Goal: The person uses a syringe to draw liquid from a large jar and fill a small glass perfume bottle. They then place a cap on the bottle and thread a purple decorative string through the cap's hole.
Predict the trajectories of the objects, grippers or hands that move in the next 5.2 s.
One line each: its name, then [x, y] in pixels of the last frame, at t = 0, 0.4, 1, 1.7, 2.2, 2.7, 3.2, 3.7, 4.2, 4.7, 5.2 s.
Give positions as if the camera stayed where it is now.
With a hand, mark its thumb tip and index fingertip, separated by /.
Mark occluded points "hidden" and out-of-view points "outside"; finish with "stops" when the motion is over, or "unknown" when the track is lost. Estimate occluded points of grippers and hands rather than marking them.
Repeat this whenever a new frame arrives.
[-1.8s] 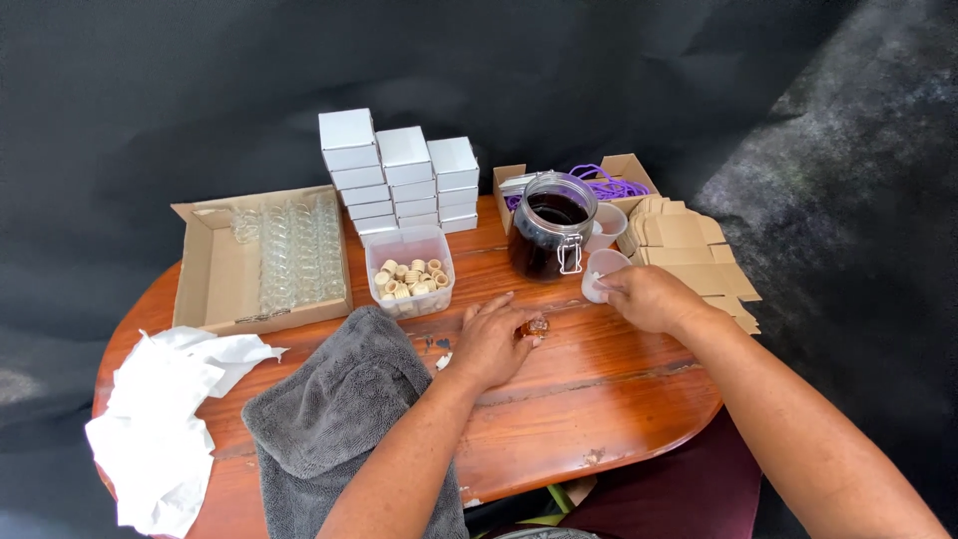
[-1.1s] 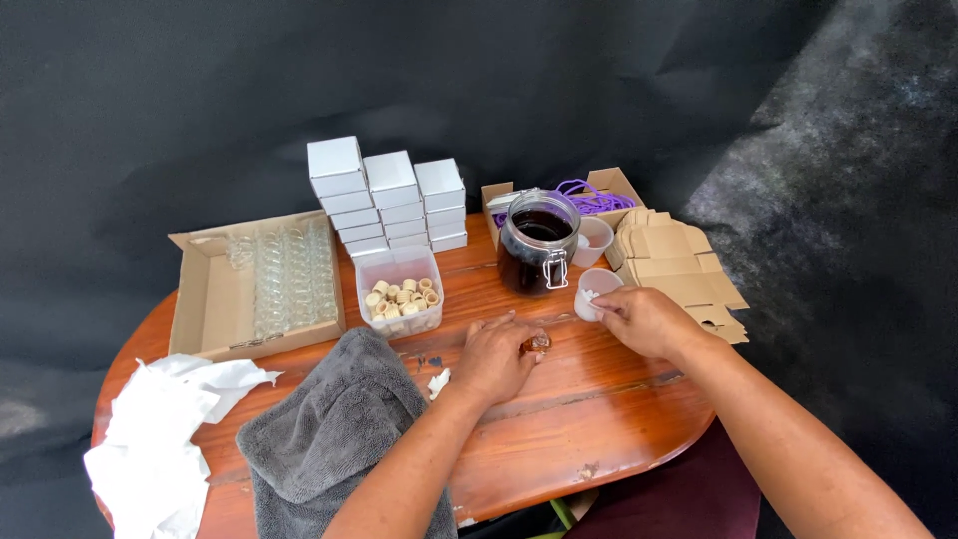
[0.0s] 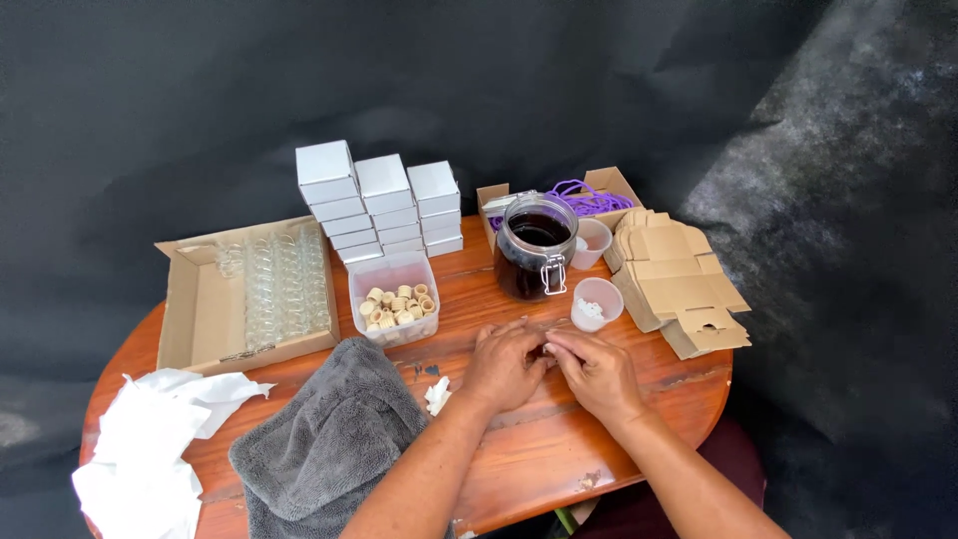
left hand: [548, 362]/[548, 342] [545, 363]/[545, 349] [543, 362]/[547, 342] [544, 363]/[549, 343] [545, 362]/[548, 345] [545, 367]/[545, 337] [408, 332]/[398, 314] [377, 309]/[363, 301] [363, 309]/[362, 296] [366, 303]/[352, 293] [398, 289]/[384, 274]

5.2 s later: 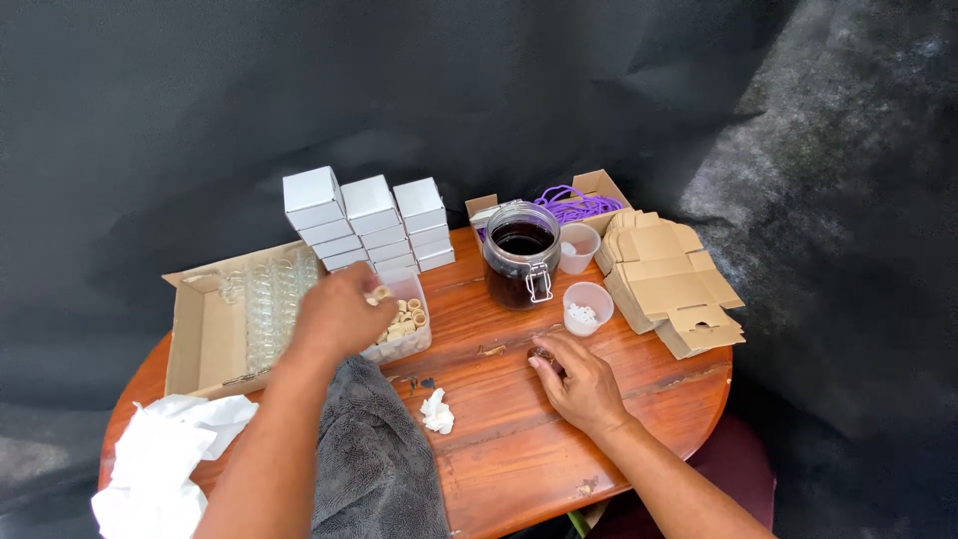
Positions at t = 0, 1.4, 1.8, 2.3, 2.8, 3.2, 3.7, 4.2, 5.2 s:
wooden bottle cap: [377, 295] [514, 341] [519, 342] [519, 339] [520, 334] [526, 328] [567, 319] [575, 326] [585, 330]
purple string: hidden hidden hidden [578, 158] [738, 78] [668, 295] [595, 345] [637, 355] [630, 357]
left hand: [388, 307]/[376, 293] [521, 346]/[526, 322] [530, 353]/[525, 337] [527, 345]/[526, 328] [526, 345]/[528, 325] [526, 339]/[531, 313] [566, 330]/[574, 298] [569, 337]/[583, 301] [585, 341]/[588, 312]
right hand: [533, 359]/[531, 340] [569, 207]/[559, 211] [571, 211]/[557, 218] [595, 163]/[587, 166] outside [675, 306]/[663, 299] [598, 350]/[590, 337] [607, 339]/[603, 332] [603, 338]/[599, 333]

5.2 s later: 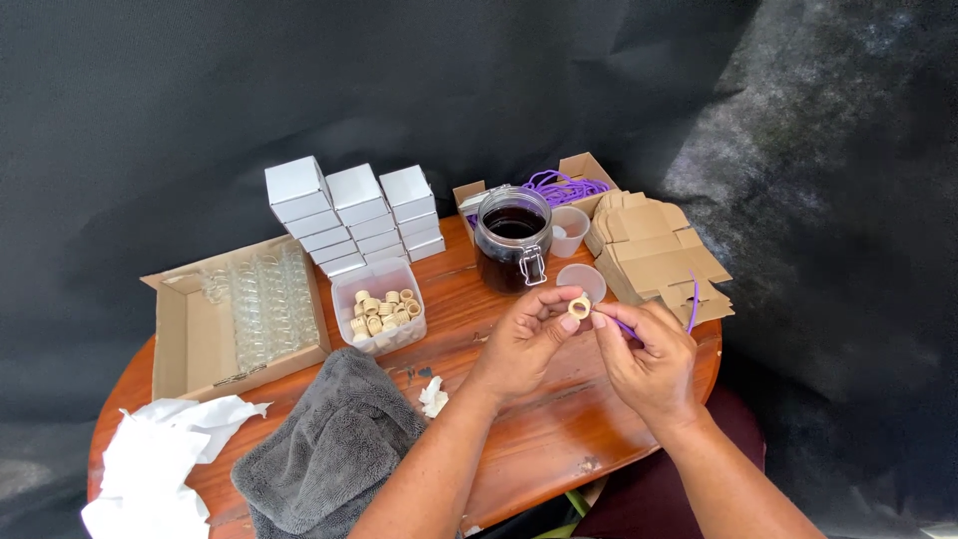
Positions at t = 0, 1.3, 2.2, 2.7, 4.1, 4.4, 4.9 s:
wooden bottle cap: [579, 307] [577, 304] [568, 319] [558, 318] [545, 311] [558, 312] [561, 311]
purple string: [626, 329] [603, 320] [677, 342] [675, 352] [556, 379] stops
left hand: [580, 318]/[581, 289] [576, 314]/[574, 284] [559, 313]/[566, 301] [548, 300]/[559, 297] [563, 328]/[551, 295] [566, 324]/[564, 297] [569, 321]/[568, 294]
right hand: [598, 312]/[594, 308] [592, 314]/[584, 295] [565, 324]/[564, 302] [554, 328]/[557, 301] [565, 301]/[556, 299] [587, 305]/[580, 300] [597, 306]/[592, 300]

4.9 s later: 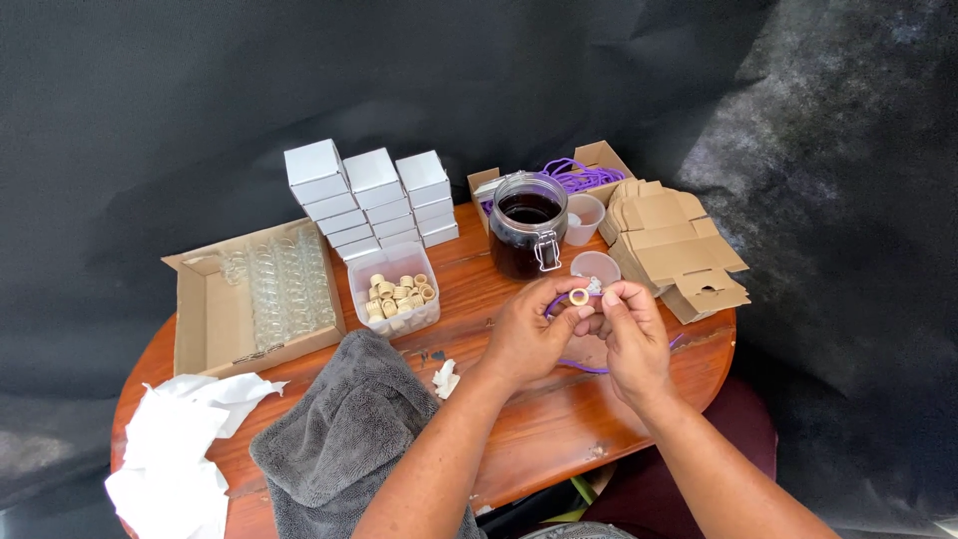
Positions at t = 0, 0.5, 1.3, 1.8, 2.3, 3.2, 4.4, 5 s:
small glass perfume bottle: hidden hidden [550, 321] [493, 302] stops
small white plastic stopper: hidden hidden [550, 315] [493, 298] stops
wooden bottle cap: [578, 296] [574, 305] [530, 319] [524, 325] [554, 318] [558, 317] [551, 314] [551, 313]
purple string: [578, 365] [582, 367] [542, 364] [617, 358] [564, 362] [555, 361] [563, 347] [561, 351]
left hand: [585, 307]/[585, 280] [581, 314]/[588, 287] [541, 332]/[540, 301] [532, 335]/[529, 309] [554, 328]/[564, 304] [559, 317]/[568, 314] [551, 318]/[561, 307] [550, 317]/[561, 307]
right hand: [612, 293]/[608, 288] [590, 312]/[585, 293] [544, 334]/[544, 306] [500, 330]/[499, 293] [566, 332]/[561, 310] [562, 331]/[552, 330] [575, 357]/[575, 357] [566, 369]/[567, 367]

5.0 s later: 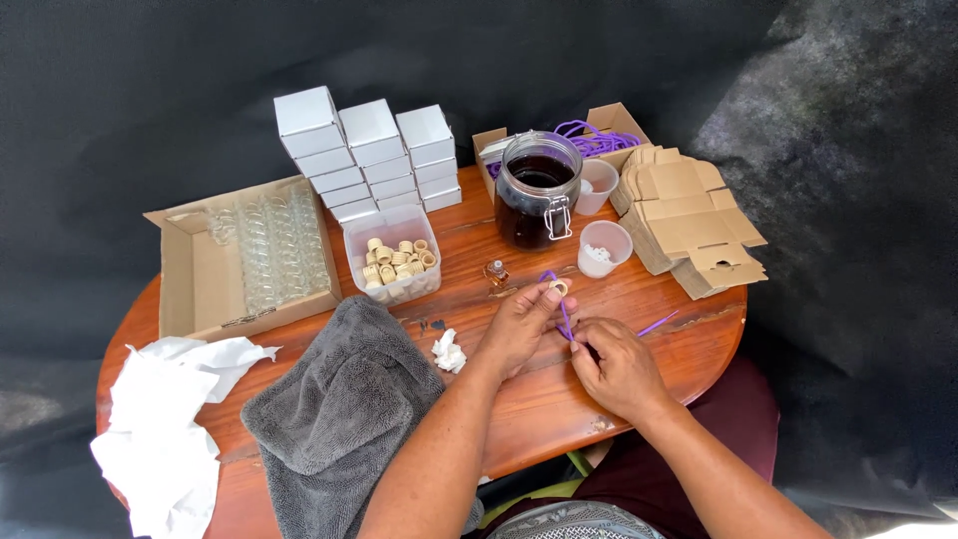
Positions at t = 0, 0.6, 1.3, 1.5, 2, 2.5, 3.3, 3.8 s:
purple string: [567, 325] [567, 325] [569, 328] [569, 329] [572, 333] [575, 335] [583, 338] [599, 344]
right hand: [572, 344]/[573, 341] [572, 351]/[575, 352] [580, 368]/[584, 370] [588, 372]/[585, 374] [594, 379]/[593, 379] [601, 383]/[601, 386] [620, 391]/[617, 392] [647, 369]/[647, 369]

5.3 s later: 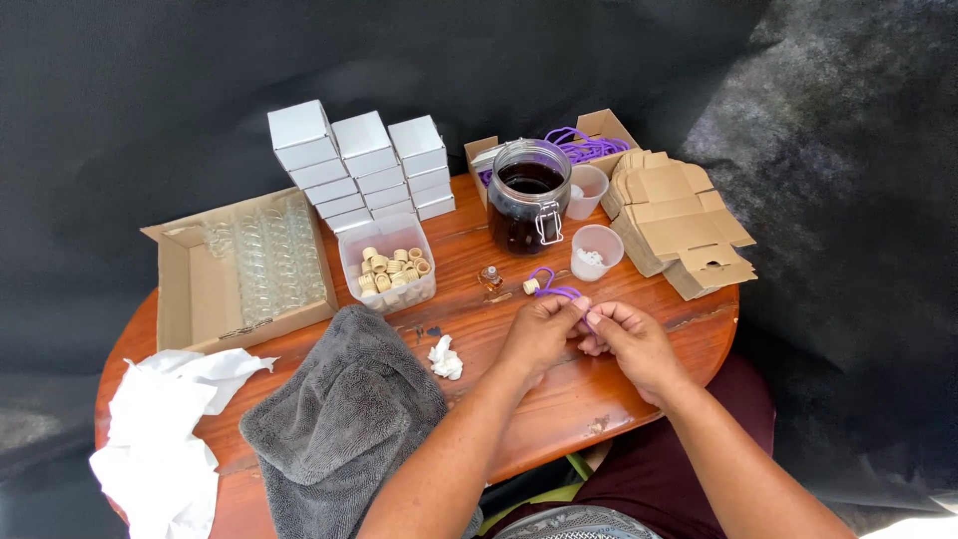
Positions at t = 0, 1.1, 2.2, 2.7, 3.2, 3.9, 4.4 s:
wooden bottle cap: [530, 286] [530, 284] [532, 284] [549, 284] [559, 284] [588, 302] [609, 291]
purple string: [566, 293] [563, 291] [568, 313] [572, 336] [572, 344] [578, 374] [579, 376]
left hand: [589, 301]/[594, 313] [579, 294]/[583, 305] [570, 299]/[585, 306] [561, 294]/[579, 307] [562, 296]/[578, 307] [586, 317]/[589, 329] [595, 325]/[591, 339]
right hand: [591, 317]/[585, 319] [589, 316]/[583, 318] [575, 343]/[568, 347] [589, 387]/[594, 402] [592, 410]/[594, 415] [580, 314]/[586, 302] [610, 297]/[602, 288]

